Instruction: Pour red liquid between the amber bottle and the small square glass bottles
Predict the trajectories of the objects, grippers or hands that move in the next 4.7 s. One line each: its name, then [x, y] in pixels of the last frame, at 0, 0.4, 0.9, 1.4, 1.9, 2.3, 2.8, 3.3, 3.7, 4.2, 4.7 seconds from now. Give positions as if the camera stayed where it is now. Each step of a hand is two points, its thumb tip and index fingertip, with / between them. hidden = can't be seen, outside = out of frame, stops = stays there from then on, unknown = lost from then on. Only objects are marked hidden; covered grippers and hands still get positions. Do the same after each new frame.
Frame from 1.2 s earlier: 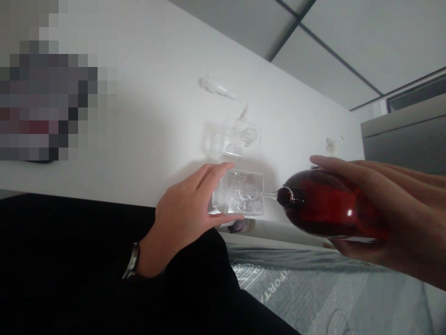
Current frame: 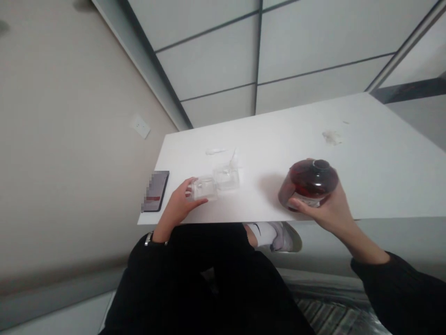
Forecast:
amber bottle: [308, 185] [317, 192] [318, 192] [286, 196] [281, 195] stops
small square glass bottle: [204, 189] [200, 179] [204, 179] stops
small square glass bottle: [226, 179] [226, 179] [244, 193] [253, 203] stops
left hand: [207, 199]/[198, 180] [209, 188]/[196, 158] [245, 206]/[243, 183] [253, 221]/[242, 184] [254, 222]/[243, 185] [254, 222]/[244, 186] [254, 220]/[244, 185] stops
right hand: [287, 198]/[305, 163] [295, 201]/[312, 168] [299, 210]/[329, 170] [284, 214]/[273, 173] [287, 211]/[262, 175] [287, 210]/[261, 174] [289, 211]/[258, 176] [287, 208]/[257, 174] [285, 203]/[259, 174] stops

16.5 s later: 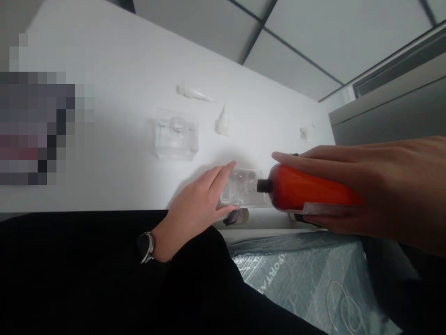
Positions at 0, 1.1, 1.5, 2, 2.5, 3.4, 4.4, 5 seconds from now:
amber bottle: [312, 190] [295, 172] [294, 171] [295, 170] [294, 169] [290, 156] [267, 135] [267, 135]
small square glass bottle: [176, 134] [176, 134] [176, 134] [183, 134] [190, 133] [189, 132] [189, 120] [180, 132]
small square glass bottle: [243, 187] [250, 185] [246, 170] [225, 137] [219, 137] stops
crumpled white tissue: [305, 133] [305, 133] [305, 133] [305, 133] [305, 133] [305, 133] [305, 133] [324, 151]
left hand: [233, 207]/[234, 163] [240, 204]/[269, 151] [240, 186]/[264, 135] [223, 155]/[240, 101] [200, 159]/[210, 87] [198, 152]/[205, 92] [204, 146]/[205, 84] [144, 109]/[89, 18]
right hand: [342, 245]/[326, 210] [281, 188]/[314, 148] [280, 184]/[309, 148] [283, 182]/[309, 147] [279, 182]/[306, 149] [276, 170]/[300, 137] [330, 141]/[326, 134] [321, 150]/[320, 145]

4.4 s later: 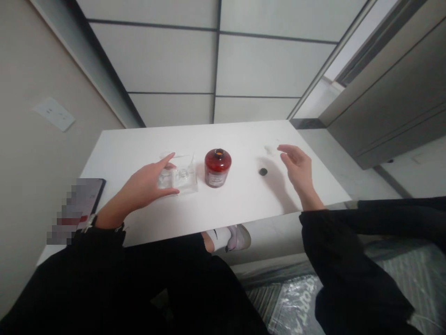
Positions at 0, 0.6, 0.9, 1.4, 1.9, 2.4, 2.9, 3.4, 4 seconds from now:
small square glass bottle: [166, 177] [162, 186] stops
crumpled white tissue: [272, 150] [288, 160] [251, 196] [253, 197] [256, 198] [253, 201] [262, 199] [270, 200] [251, 196]
left hand: [180, 189]/[173, 154] [134, 184]/[111, 157] [126, 182]/[107, 163] [112, 187]/[100, 169] [142, 216]/[138, 202] [221, 229]/[212, 204] [199, 230]/[187, 208] [247, 222]/[233, 197] [185, 233]/[171, 210]
right hand: [280, 154]/[277, 149] [283, 161]/[284, 157] [245, 208]/[243, 195] [151, 247]/[147, 225] [247, 213]/[253, 194] [255, 208]/[250, 197] [265, 205]/[262, 194] [272, 207]/[269, 197] [254, 204]/[248, 194]

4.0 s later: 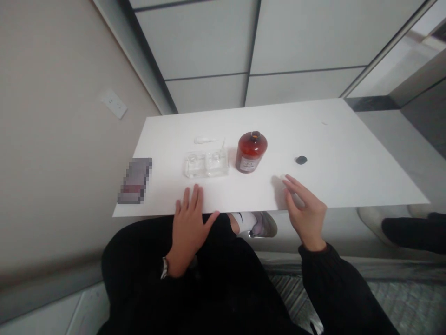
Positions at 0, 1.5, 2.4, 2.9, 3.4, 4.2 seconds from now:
crumpled white tissue: [284, 182] [311, 186] [328, 149] stops
left hand: [214, 211]/[201, 189] [306, 217]/[299, 192] [170, 184]/[171, 203] [210, 200]/[211, 192] [225, 213]/[221, 190] [223, 210]/[222, 192]
right hand: [286, 191]/[281, 180] [321, 188]/[316, 179] [304, 170]/[309, 192] [239, 195]/[244, 200] [232, 213]/[227, 190] [233, 216]/[226, 185]

